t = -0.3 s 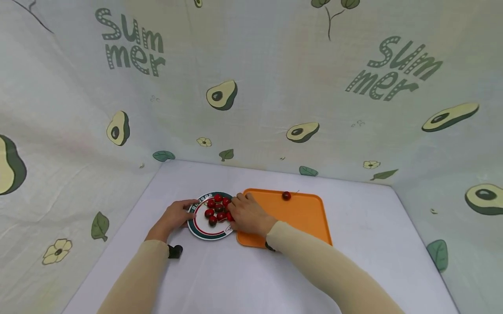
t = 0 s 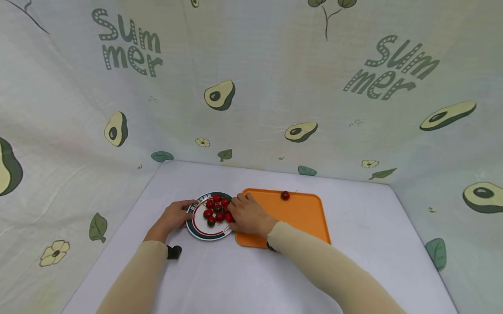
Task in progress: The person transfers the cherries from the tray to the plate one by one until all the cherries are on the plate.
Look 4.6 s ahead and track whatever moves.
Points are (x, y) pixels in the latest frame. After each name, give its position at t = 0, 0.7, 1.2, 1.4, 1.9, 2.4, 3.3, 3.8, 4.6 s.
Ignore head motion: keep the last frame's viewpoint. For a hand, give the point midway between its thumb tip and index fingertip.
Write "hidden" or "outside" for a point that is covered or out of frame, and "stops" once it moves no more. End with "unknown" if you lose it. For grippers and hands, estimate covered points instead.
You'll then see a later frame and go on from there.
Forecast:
dark red cherry: (285, 195) (285, 195) (285, 195) (284, 195) (287, 197) (288, 199) (254, 207) (228, 221) (220, 226)
right hand: (231, 220) (280, 198) (287, 197) (286, 198) (292, 199) (292, 201) (258, 209) (232, 224) (224, 227)

